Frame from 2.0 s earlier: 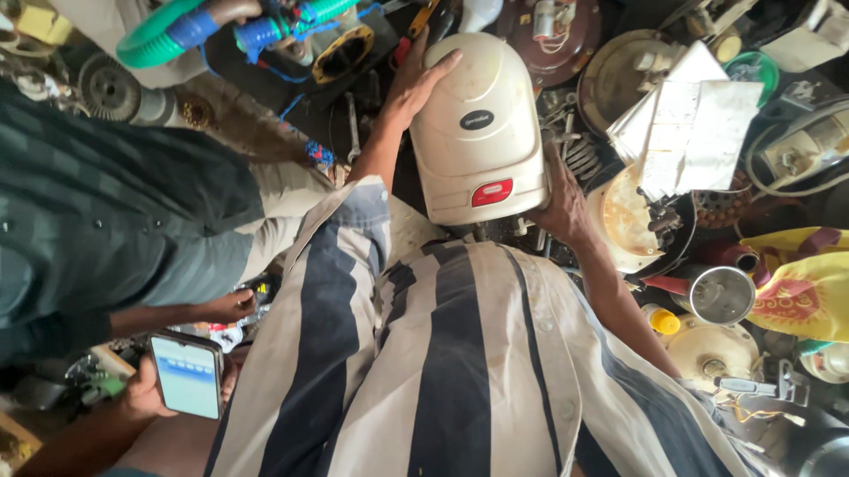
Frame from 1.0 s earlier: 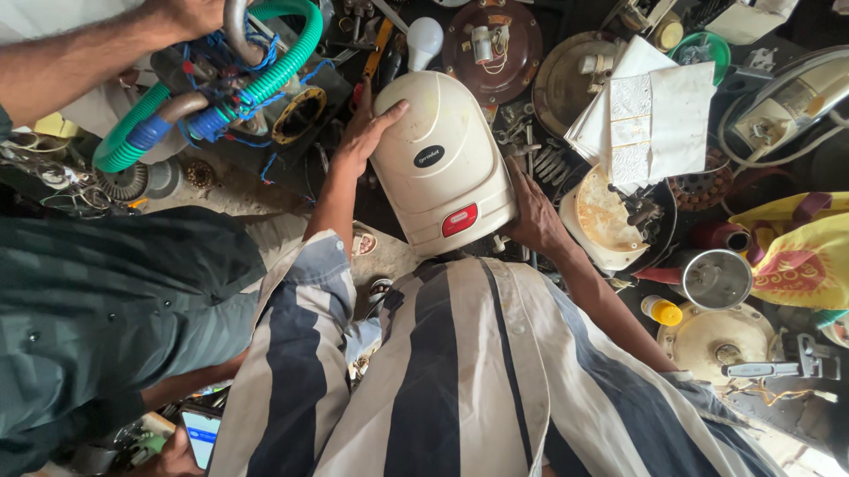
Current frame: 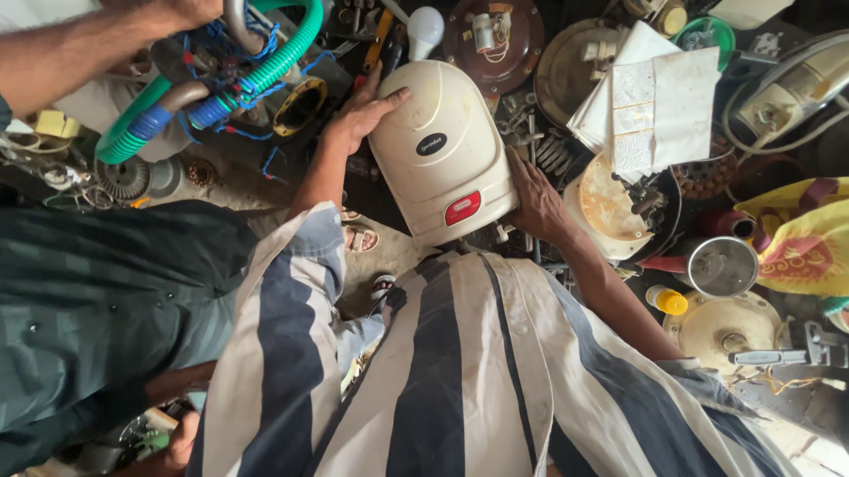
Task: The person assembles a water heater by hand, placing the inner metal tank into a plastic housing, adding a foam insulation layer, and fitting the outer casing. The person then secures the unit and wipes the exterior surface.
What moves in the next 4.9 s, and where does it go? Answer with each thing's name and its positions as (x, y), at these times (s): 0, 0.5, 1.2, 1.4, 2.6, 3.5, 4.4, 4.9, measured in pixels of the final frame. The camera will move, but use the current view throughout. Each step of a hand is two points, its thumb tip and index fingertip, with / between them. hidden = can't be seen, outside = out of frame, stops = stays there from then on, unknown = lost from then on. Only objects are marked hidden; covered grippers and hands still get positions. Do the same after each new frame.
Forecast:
cream plastic water heater: (440, 152) (444, 155) (436, 151) (437, 150) (419, 154) (430, 147) (421, 157) (426, 170)
left hand: (412, 94)/(379, 59) (411, 82)/(376, 68) (391, 191)/(374, 176) (396, 208)/(390, 193) (391, 196)/(389, 177) (411, 203)/(400, 187) (453, 245)/(399, 207) (470, 243)/(396, 228)
right hand: (502, 211)/(513, 145) (500, 220)/(515, 155) (501, 218)/(511, 150) (499, 214)/(505, 146) (378, 129)/(372, 67) (409, 134)/(415, 69) (456, 237)/(439, 172) (474, 226)/(428, 199)

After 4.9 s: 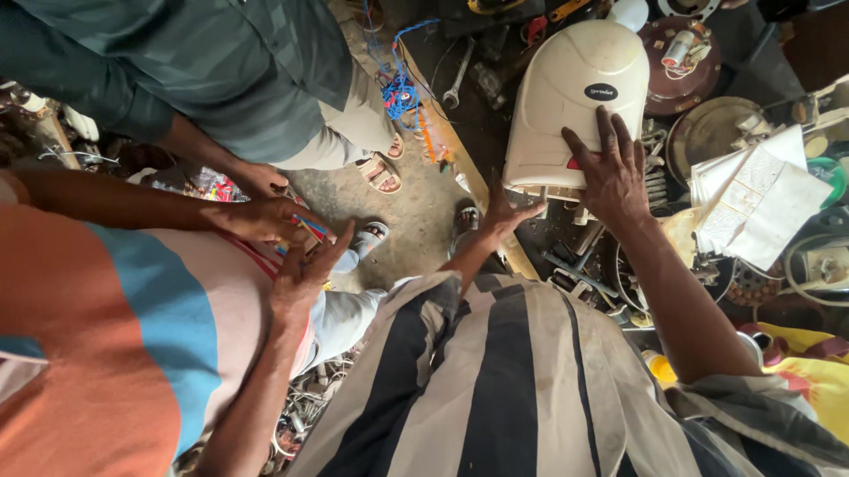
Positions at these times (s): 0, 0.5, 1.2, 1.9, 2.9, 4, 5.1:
cream plastic water heater: (577, 109) (583, 116) (602, 119) (622, 112) (617, 112) (605, 138) (556, 140)
left hand: (558, 200)/(497, 149) (525, 181)/(472, 158) (642, 156)/(645, 85) (647, 156)/(661, 83) (649, 154)/(663, 81) (620, 172)/(611, 87) (590, 156)/(558, 72)
right hand: (576, 186)/(566, 131) (590, 187)/(601, 129) (604, 226)/(604, 211) (600, 218)/(622, 197) (587, 201)/(576, 194) (594, 240)/(590, 230) (616, 146)/(579, 160)

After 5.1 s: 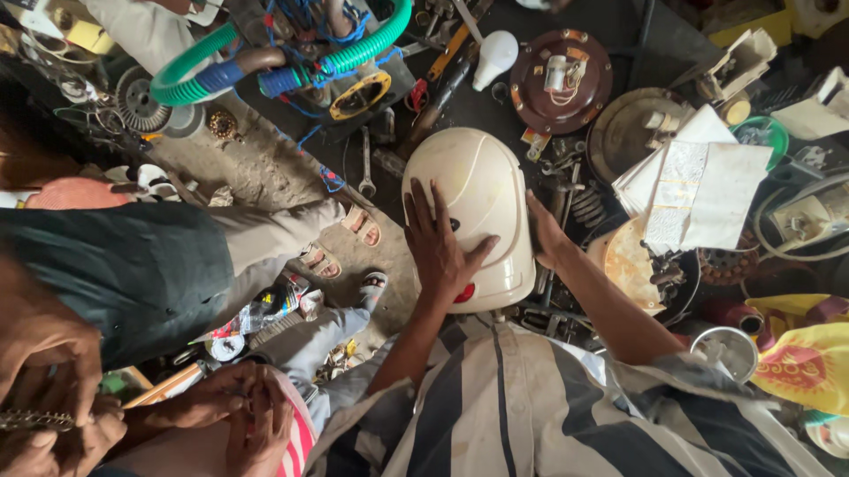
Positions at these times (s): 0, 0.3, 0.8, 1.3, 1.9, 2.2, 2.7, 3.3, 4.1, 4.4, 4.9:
cream plastic water heater: (468, 219) (470, 226) (523, 222) (479, 221) (471, 228) (486, 232) (467, 214) (463, 199) (470, 178) (473, 170) (465, 178)
left hand: (497, 239)/(431, 183) (484, 247)/(414, 190) (493, 247)/(442, 182) (454, 233)/(412, 189) (448, 198)/(412, 169) (503, 209)/(444, 149) (486, 203)/(418, 139) (478, 211)/(429, 129) (497, 207)/(464, 126) (497, 205)/(461, 127) (485, 198)/(456, 120)
right hand: (532, 194)/(508, 206) (533, 199)/(509, 212) (579, 230)/(578, 215) (504, 250)/(537, 194) (487, 266)/(524, 202) (501, 277)/(546, 212) (495, 236)/(517, 179) (512, 192)/(512, 146) (519, 211)/(518, 142) (542, 122)/(544, 75) (497, 166)/(500, 136)

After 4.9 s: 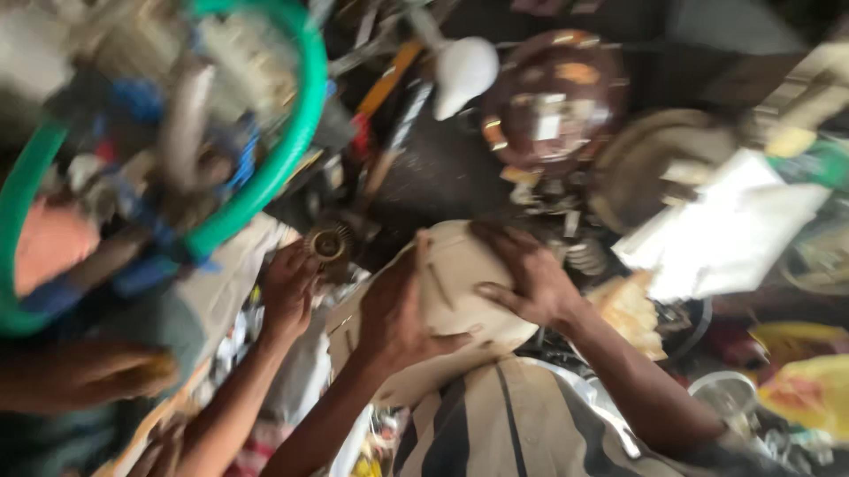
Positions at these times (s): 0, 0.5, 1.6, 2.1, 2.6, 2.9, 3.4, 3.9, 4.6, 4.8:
cream plastic water heater: (438, 311) (424, 282) (402, 317) (434, 308) (436, 299) (442, 312) (408, 262) (416, 272) (470, 308) (473, 322)
left hand: (465, 333)/(418, 237) (401, 260)/(391, 170) (377, 263)/(406, 198) (375, 299)/(385, 218) (369, 290)/(377, 228) (371, 290)/(372, 232) (336, 312)/(330, 270) (350, 325)/(341, 280) (420, 352)/(352, 300) (437, 361)/(353, 306)
right hand: (477, 290)/(478, 228) (481, 314)/(481, 230) (461, 327)/(510, 280) unknown

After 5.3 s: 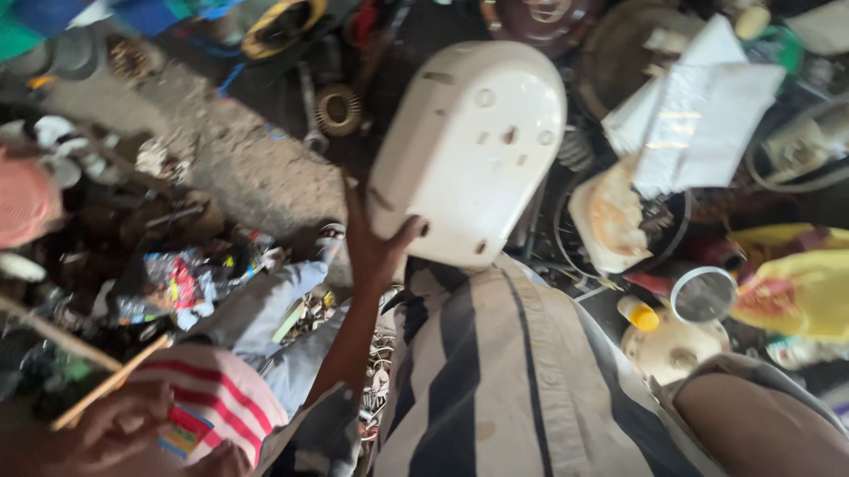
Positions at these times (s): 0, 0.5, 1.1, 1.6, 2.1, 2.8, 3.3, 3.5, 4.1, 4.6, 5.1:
cream plastic water heater: (467, 152) (463, 154) (472, 156) (481, 156) (479, 155) (455, 161) (445, 160) (442, 160) (436, 159) (427, 158) (429, 159)
broken stained plastic cover: (609, 219) (609, 219) (609, 219) (609, 219) (609, 219) (609, 219) (609, 219) (600, 218) (665, 218) (632, 222) (643, 224)
left hand: (424, 220)/(343, 170) (406, 220)/(335, 174) (420, 220)/(346, 172) (436, 218)/(357, 168) (436, 212)/(354, 165) (397, 220)/(335, 177) (386, 217)/(326, 177) (382, 216)/(325, 173) (377, 215)/(323, 170) stops
right hand: (752, 270)/(788, 242) (820, 278)/outside (662, 265)/(675, 240) (637, 233)/(643, 209) (612, 239)/(616, 213) (579, 279)/(587, 254) (579, 269)/(637, 219) (579, 265)/(622, 213) (672, 258)/(685, 220) (643, 260)/(660, 225) (658, 265)/(679, 226)

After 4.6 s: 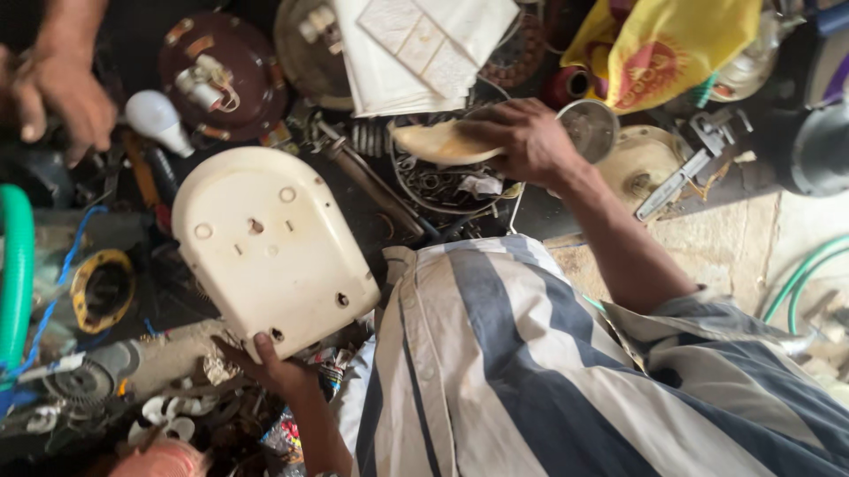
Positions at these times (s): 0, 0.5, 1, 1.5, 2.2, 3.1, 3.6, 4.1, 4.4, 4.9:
cream plastic water heater: (275, 252) (275, 252) (278, 245) (289, 238) (304, 228) (283, 273) (275, 284) (268, 268) (278, 266) (298, 262)
broken stained plastic cover: (447, 142) (464, 128) (472, 134) (466, 130) stops
left hand: (259, 335)/(214, 334) (260, 335)/(214, 333) (269, 333)/(220, 334) (290, 326)/(230, 332) (309, 323)/(225, 317) (293, 338)/(221, 316) (295, 335)/(222, 314) (294, 332)/(218, 312) (308, 332)/(219, 316) (300, 340)/(229, 319)
right hand: (487, 158)/(459, 126) (509, 143)/(479, 108) (492, 177)/(475, 123) (452, 249)/(439, 229) (386, 220)/(371, 216) (261, 208)/(237, 169) (107, 161)/(80, 142) unknown

